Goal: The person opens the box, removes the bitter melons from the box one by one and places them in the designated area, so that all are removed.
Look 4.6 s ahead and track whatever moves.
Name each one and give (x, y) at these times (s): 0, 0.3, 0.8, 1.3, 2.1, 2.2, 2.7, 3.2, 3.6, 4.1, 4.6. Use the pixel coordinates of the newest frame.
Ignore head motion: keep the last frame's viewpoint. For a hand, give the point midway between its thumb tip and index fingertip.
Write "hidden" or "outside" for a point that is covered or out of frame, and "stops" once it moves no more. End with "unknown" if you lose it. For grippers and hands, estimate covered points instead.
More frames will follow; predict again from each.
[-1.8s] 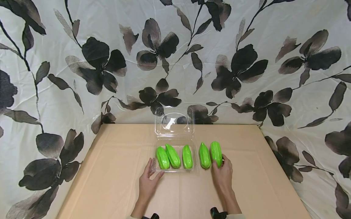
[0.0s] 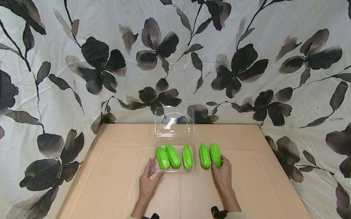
right hand: (217, 160) (217, 160) (218, 158) (219, 157) (217, 156) (217, 156) (214, 155) (211, 154) (208, 154) (202, 153) (195, 153)

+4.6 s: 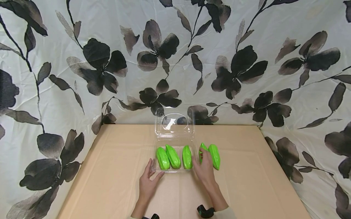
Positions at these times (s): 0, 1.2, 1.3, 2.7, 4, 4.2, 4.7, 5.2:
right hand: (195, 153) (186, 156) stops

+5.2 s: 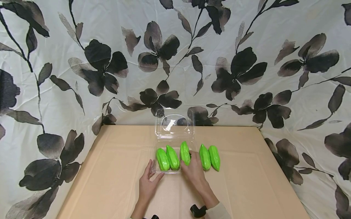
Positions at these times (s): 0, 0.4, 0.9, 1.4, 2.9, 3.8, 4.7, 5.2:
green bitter melon: (185, 154) (186, 153) (190, 152) (195, 152) (212, 150) (220, 151) (226, 153) (226, 155)
right hand: (185, 158) (186, 157) (189, 156) (194, 156) (212, 155) (222, 155) (227, 157) (228, 159)

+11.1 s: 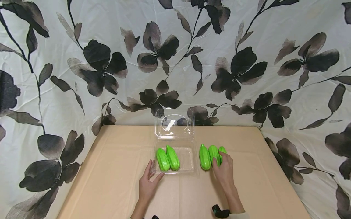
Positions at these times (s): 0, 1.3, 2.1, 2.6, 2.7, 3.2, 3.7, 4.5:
right hand: (216, 157) (191, 155) (178, 157) (174, 159) stops

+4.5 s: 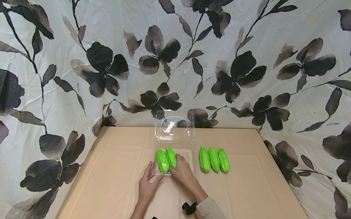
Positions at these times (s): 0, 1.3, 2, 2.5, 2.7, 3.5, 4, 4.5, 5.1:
green bitter melon: (171, 158) (176, 156) (180, 155) (184, 153) (185, 153) (198, 150) (207, 150) (218, 149) (229, 150)
right hand: (173, 163) (177, 161) (181, 159) (185, 158) (186, 157) (199, 155) (209, 154) (220, 154) (231, 155)

